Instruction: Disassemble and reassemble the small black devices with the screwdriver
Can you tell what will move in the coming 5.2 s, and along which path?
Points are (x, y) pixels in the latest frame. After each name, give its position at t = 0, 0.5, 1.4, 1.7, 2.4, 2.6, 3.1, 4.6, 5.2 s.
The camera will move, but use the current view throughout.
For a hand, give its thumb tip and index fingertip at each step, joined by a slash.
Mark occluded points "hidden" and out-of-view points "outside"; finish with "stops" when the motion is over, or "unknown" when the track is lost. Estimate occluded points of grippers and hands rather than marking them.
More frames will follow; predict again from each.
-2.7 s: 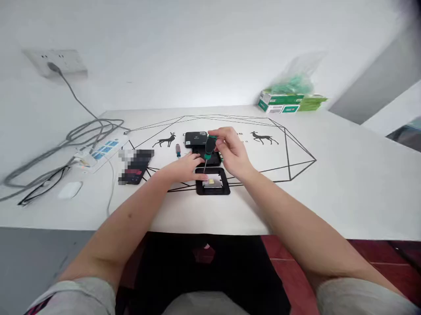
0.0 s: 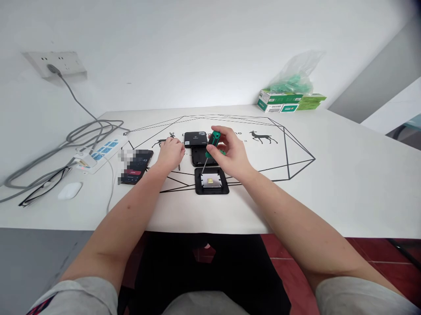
green and black screwdriver: (211, 148) (208, 156) (207, 157) (209, 160) (206, 164) (205, 163) (206, 159) stops
left hand: (183, 149)/(185, 153) (199, 187)/(210, 169) (201, 188)/(208, 174) stops
right hand: (208, 146)/(208, 129) (203, 155)/(200, 139) (202, 157)/(200, 139) (204, 158)/(203, 146) (210, 157)/(201, 152) (210, 153)/(199, 148) (212, 145)/(206, 147) (205, 155)/(208, 143) (214, 145)/(204, 146)

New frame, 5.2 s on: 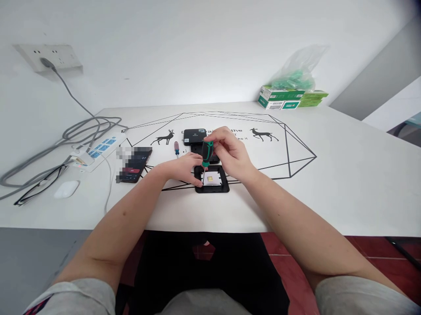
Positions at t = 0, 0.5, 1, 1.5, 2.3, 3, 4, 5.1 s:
green and black screwdriver: (207, 157) (208, 156) (206, 156) (208, 158) (204, 156) (210, 149) (212, 150) (218, 142)
left hand: (202, 187)/(205, 172) (202, 187)/(204, 173) (202, 187)/(205, 172) (201, 187)/(205, 173) (202, 187)/(205, 172) (202, 187)/(206, 172) (201, 185)/(205, 171) (179, 146)/(185, 148)
right hand: (214, 143)/(204, 143) (203, 154)/(208, 140) (215, 143)/(202, 143) (207, 152)/(210, 145) (211, 145)/(205, 142) (212, 144)/(206, 133) (213, 144)/(209, 133) (218, 137)/(219, 125)

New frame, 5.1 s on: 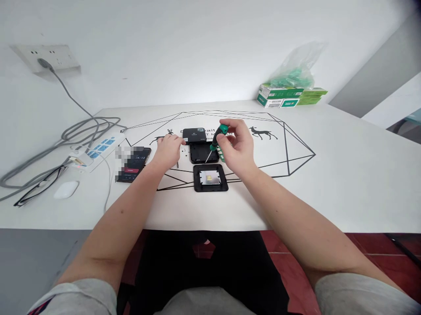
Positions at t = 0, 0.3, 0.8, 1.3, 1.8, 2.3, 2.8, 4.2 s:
green and black screwdriver: (216, 141) (222, 147) (220, 148) (217, 151) (215, 150) (215, 150) (219, 150) (215, 148)
left hand: (178, 145)/(184, 147) (209, 181)/(205, 172) (207, 186)/(200, 175) (203, 184)/(195, 172) (204, 186)/(196, 173) (198, 189)/(194, 174) (200, 188)/(195, 174) (205, 178)/(203, 158)
right hand: (217, 136)/(218, 124) (219, 138)/(218, 128) (217, 142)/(217, 132) (207, 141)/(216, 136) (217, 137)/(208, 132) (222, 131)/(215, 138) (219, 135)/(214, 131) (221, 135)/(215, 135)

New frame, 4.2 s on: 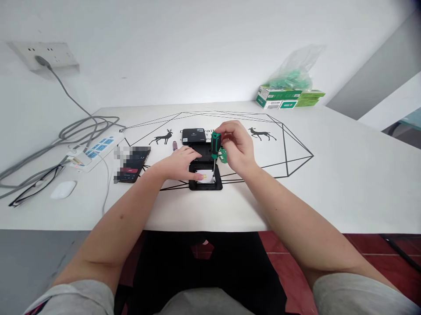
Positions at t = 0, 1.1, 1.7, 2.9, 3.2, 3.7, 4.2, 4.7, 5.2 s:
green and black screwdriver: (215, 149) (219, 147) (216, 148) (216, 143) (216, 141) (217, 142) (247, 132) (245, 140) (244, 149)
left hand: (205, 178)/(202, 159) (205, 175)/(201, 162) (204, 175)/(201, 164) (202, 172)/(200, 165) (203, 169)/(202, 169) (181, 151)/(185, 152) (178, 148)/(182, 150) (186, 152)/(187, 154) (185, 151)/(187, 153)
right hand: (221, 136)/(215, 136) (223, 129)/(222, 132) (219, 136)/(210, 135) (207, 144)/(221, 128) (209, 143)/(222, 124) (208, 143)/(218, 128) (240, 134)/(243, 127) (228, 147)/(233, 146) (204, 174)/(208, 169)

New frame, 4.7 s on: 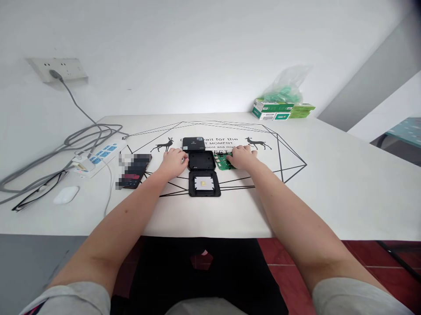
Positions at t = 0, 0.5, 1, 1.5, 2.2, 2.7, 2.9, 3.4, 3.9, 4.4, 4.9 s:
green and black screwdriver: (242, 149) (241, 157) stops
silver metal plate with yellow pad: (204, 183) (205, 183) (207, 177) (227, 180) stops
green circuit board: (225, 162) (225, 162) (225, 162) (225, 162) (221, 163) (217, 145) (202, 152) (195, 160) (198, 159) stops
left hand: (186, 159)/(187, 161) (185, 158)/(187, 161) (190, 160)/(191, 155) (188, 159)/(190, 156) (190, 160)/(189, 158) (189, 157)/(188, 155) (190, 159)/(189, 155) (194, 166)/(191, 160) (194, 165)/(191, 164) (193, 169)/(189, 162) (195, 166)/(192, 159)
right hand: (226, 155)/(231, 154) (204, 181)/(208, 176) (207, 185)/(201, 173) (228, 179)/(222, 173) (230, 172)/(228, 173) (223, 144)/(221, 146) (210, 152)/(210, 155) (202, 163)/(199, 164) (202, 167)/(201, 163) (208, 168)/(207, 165) (206, 165)/(207, 161)

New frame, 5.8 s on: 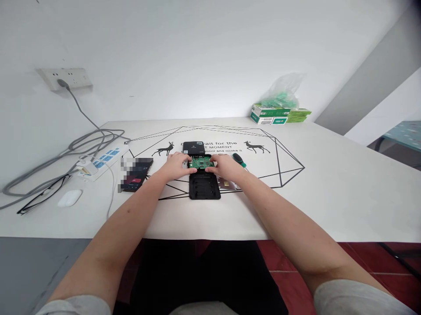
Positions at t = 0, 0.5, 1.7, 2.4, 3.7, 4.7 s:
silver metal plate with yellow pad: (226, 184) (226, 184) (226, 184) (226, 184) (225, 180) (203, 187)
left hand: (195, 170)/(192, 164) (193, 171)/(193, 162) (193, 172)/(193, 164) (196, 171)/(193, 166) (194, 191)/(200, 161) (192, 194)/(198, 170)
right hand: (206, 169)/(209, 165) (206, 170)/(209, 169) (210, 169)/(211, 169) (210, 171)/(210, 168) (233, 188)/(226, 177) (206, 198)/(206, 189)

